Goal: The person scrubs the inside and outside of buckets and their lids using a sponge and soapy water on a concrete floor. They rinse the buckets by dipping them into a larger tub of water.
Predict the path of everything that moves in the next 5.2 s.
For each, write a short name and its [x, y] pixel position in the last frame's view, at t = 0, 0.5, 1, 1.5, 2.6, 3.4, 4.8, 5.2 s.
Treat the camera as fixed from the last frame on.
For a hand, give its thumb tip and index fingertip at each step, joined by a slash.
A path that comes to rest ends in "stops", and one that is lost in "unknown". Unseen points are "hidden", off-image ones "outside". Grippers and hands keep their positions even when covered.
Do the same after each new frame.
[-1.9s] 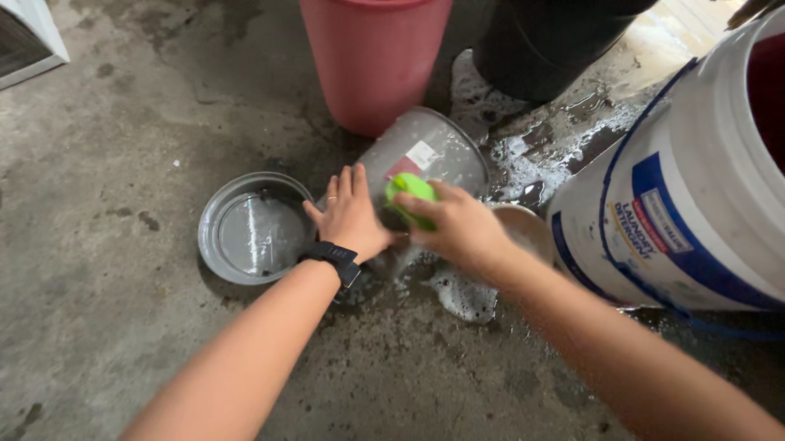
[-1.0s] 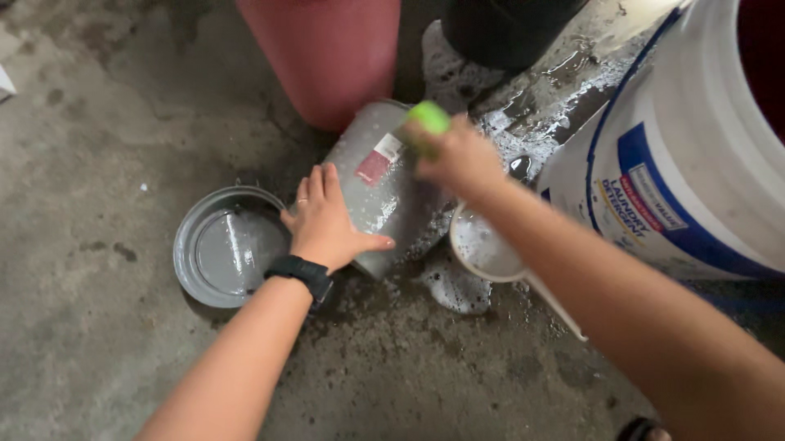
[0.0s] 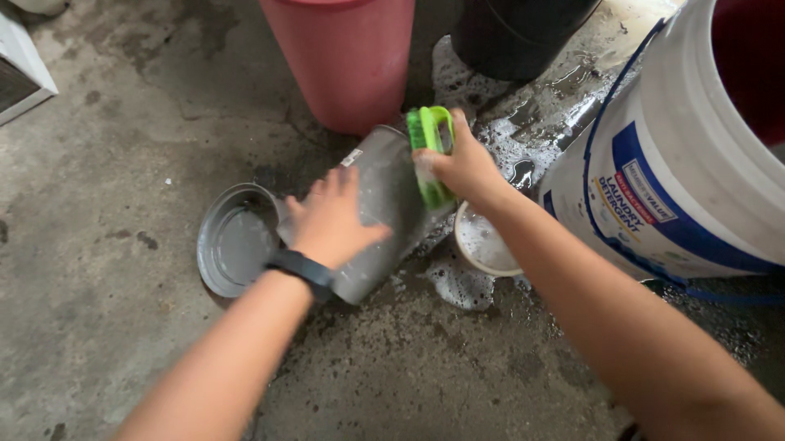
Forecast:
green scrub brush: [430, 153] [410, 148] [426, 149] [449, 164] [413, 138] [434, 155] [468, 186] hidden
gray plastic bucket: [374, 211] [369, 198] [363, 196] [360, 191] [376, 205] [370, 196] [389, 180] [402, 182]
left hand: [383, 238]/[348, 167] [385, 246]/[348, 150] [379, 234]/[338, 144] [358, 218]/[324, 133] [389, 245]/[340, 161] [363, 237]/[326, 151] [391, 135]/[393, 108] [434, 149]/[442, 134]
right hand: [421, 159]/[457, 107] [407, 173]/[414, 120] [426, 175]/[433, 122] [436, 164]/[465, 124] [404, 160]/[426, 108] [423, 176]/[454, 111] [462, 216]/[449, 170] [398, 213]/[398, 198]

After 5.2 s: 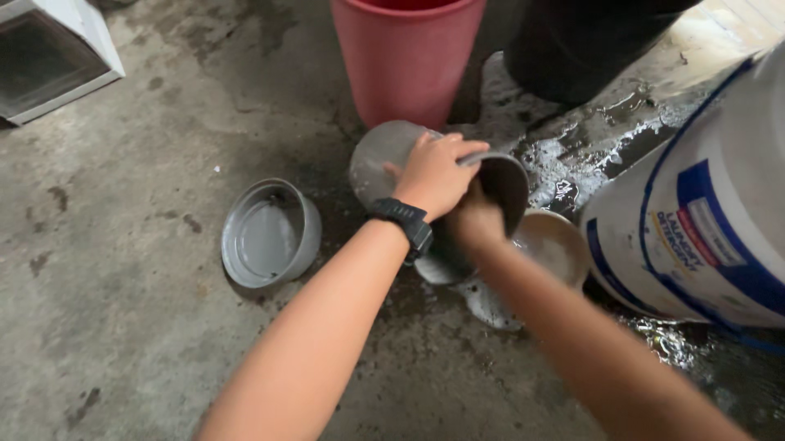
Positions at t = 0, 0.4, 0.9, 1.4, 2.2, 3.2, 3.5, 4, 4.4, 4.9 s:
green scrub brush: hidden hidden hidden hidden [429, 186] [428, 217] [427, 230] [418, 213] [527, 173] [538, 245]
gray plastic bucket: [442, 196] [438, 195] [424, 189] [431, 187] [430, 196] [437, 194] [445, 189] [461, 179] [427, 190] [429, 184]
left hand: [478, 167]/[487, 152] [468, 154]/[475, 142] [449, 150]/[458, 131] [457, 150]/[465, 130] [456, 146]/[464, 130] [477, 154]/[482, 137] [450, 131]/[457, 116] [418, 171]/[396, 124] [375, 136]/[393, 114] [389, 125]/[411, 102]
right hand: [429, 224]/[430, 208] [413, 230]/[417, 221] [404, 218]/[405, 213] [394, 223]/[399, 195] [429, 199]/[430, 188] [403, 211]/[409, 197] [434, 277]/[427, 239] [417, 247]/[413, 228] [551, 195]/[544, 174] [524, 254]/[523, 232]

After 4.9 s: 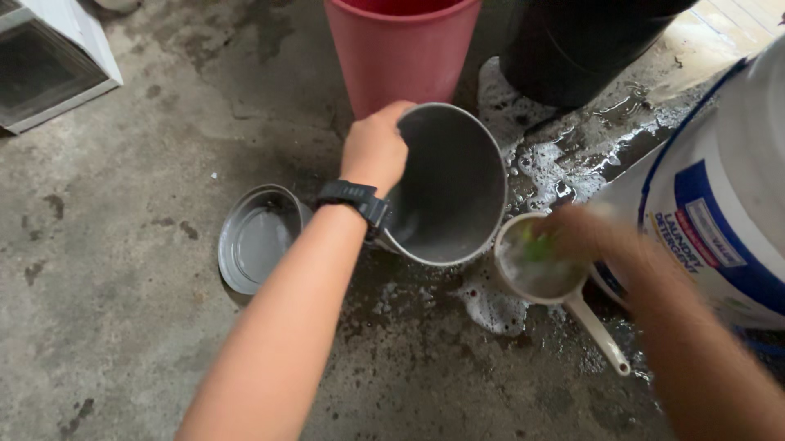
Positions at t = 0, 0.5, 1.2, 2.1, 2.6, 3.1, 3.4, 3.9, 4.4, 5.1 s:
green scrub brush: [540, 245] [452, 182] hidden hidden [467, 214] [418, 223] [424, 183] [463, 183] [502, 184] [431, 185]
gray plastic bucket: [432, 184] [448, 196] [463, 203] [457, 199] [457, 203] [462, 187] [422, 184] [431, 176] stops
left hand: [392, 126]/[414, 104] [459, 128]/[470, 114] [488, 134]/[500, 124] [485, 136]/[498, 123] [494, 139]/[503, 128] [439, 140]/[429, 99] [395, 141]/[414, 112] [386, 117]/[406, 89] [425, 114]/[432, 95] [398, 116]/[411, 100]
right hand: [526, 254]/[525, 233] [462, 219]/[464, 214] [412, 223]/[408, 202] [433, 204]/[435, 190] [492, 262]/[496, 232] [433, 266]/[426, 243] [398, 229]/[413, 179] [518, 261]/[524, 262] [497, 222]/[492, 203] [436, 200]/[450, 188]

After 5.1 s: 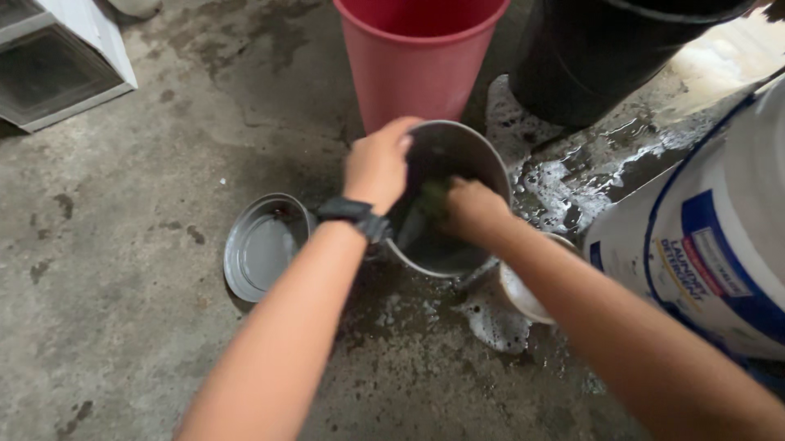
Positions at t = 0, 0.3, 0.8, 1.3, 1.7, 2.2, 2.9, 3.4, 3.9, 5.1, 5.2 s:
green scrub brush: [434, 203] [419, 219] hidden hidden hidden hidden [452, 297] [442, 298] [589, 222] [416, 193] [434, 191]
gray plastic bucket: [442, 198] [433, 225] [426, 212] [419, 207] [423, 212] [419, 214] [423, 226] [429, 225] [428, 231] [411, 224] [408, 224]
left hand: [406, 137]/[419, 122] [375, 183]/[381, 162] [365, 187]/[371, 156] [357, 181]/[362, 148] [361, 185]/[376, 156] [360, 185]/[372, 155] [364, 184]/[381, 156] [374, 177]/[385, 154] [395, 184]/[391, 152] [394, 230]/[380, 193] [387, 231]/[373, 193]
right hand: [439, 218]/[452, 206] [405, 218]/[420, 213] [411, 265]/[419, 259] [407, 281]/[409, 275] [402, 312]/[400, 306] [392, 292]/[386, 287] [414, 298]/[405, 294] [412, 277]/[400, 274] [581, 256]/[573, 214] [416, 225]/[416, 184] [421, 225]/[423, 181]

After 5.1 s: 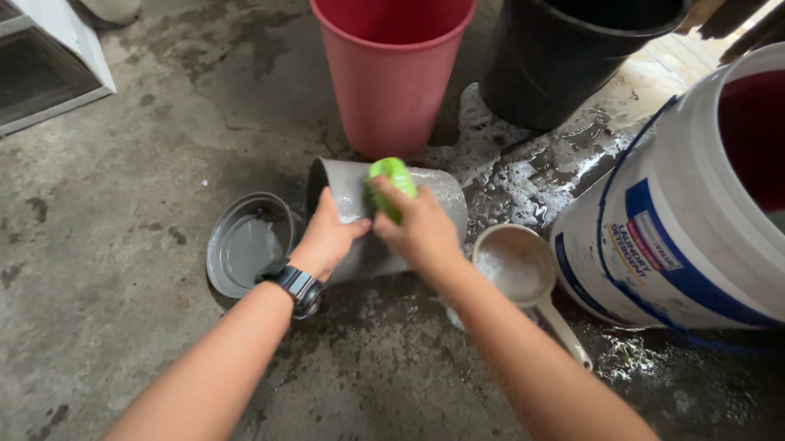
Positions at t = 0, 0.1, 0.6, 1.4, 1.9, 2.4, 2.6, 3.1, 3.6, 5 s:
green scrub brush: [390, 189] [406, 187] [499, 254] [427, 169] [531, 247] [486, 206] [492, 184] [504, 255] [506, 246] [509, 240]
gray plastic bucket: [386, 218] [383, 219] [404, 195] [387, 200] [374, 205] [376, 215] [384, 210] [299, 133] [282, 107] [271, 94]
pink plastic bucket: [391, 70] [391, 70] [391, 70] [391, 70] [391, 70] [391, 70] [391, 70] [391, 70] [391, 70] [431, 106]
left hand: [369, 224]/[357, 190] [363, 225]/[349, 190] [375, 242]/[375, 207] [396, 208]/[389, 171] [319, 182]/[321, 178] [293, 196]/[302, 203] [290, 179]/[305, 185] [311, 156]/[313, 145] [295, 148]/[301, 151] [431, 106]/[409, 104]
right hand: [390, 219]/[390, 181] [395, 219]/[396, 178] [492, 271]/[508, 257] [419, 195]/[425, 158] [524, 251]/[518, 231] [487, 213]/[488, 182] [485, 194]/[491, 160] [504, 269]/[494, 220] [492, 265]/[535, 224] [500, 262]/[523, 228]

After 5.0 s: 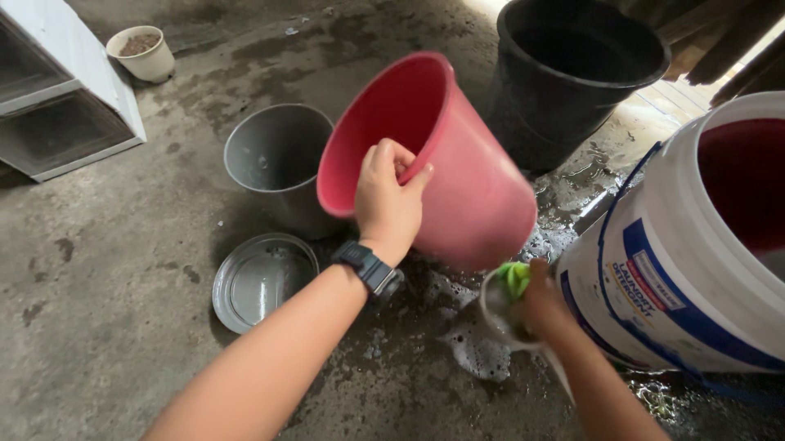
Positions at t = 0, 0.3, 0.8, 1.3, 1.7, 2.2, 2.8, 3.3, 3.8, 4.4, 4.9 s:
green scrub brush: [514, 281] [507, 288] [517, 288] [473, 170] [444, 188] [467, 163] [423, 237] [487, 215] [484, 172] [477, 159] [454, 155]
pink plastic bucket: [429, 165] [446, 151] [415, 230] [411, 230] [415, 220] [420, 221] [414, 230] [399, 232] [409, 240] stops
left hand: [429, 167]/[409, 167] [399, 132]/[385, 134] [344, 213]/[342, 219] [356, 230]/[345, 231] [358, 229]/[346, 233] [387, 252]/[360, 245] [340, 205]/[325, 213] [385, 219]/[354, 196] [437, 280]/[396, 199] [440, 285]/[402, 204] [448, 290]/[412, 206]
right hand: [506, 303]/[527, 268] [507, 303]/[511, 281] [510, 297]/[517, 271] [464, 181]/[480, 173] [435, 205]/[459, 202] [451, 176]/[478, 141] [419, 266]/[429, 214] [472, 227]/[486, 196] [469, 187]/[484, 163] [464, 162]/[478, 128] [441, 166]/[455, 130]

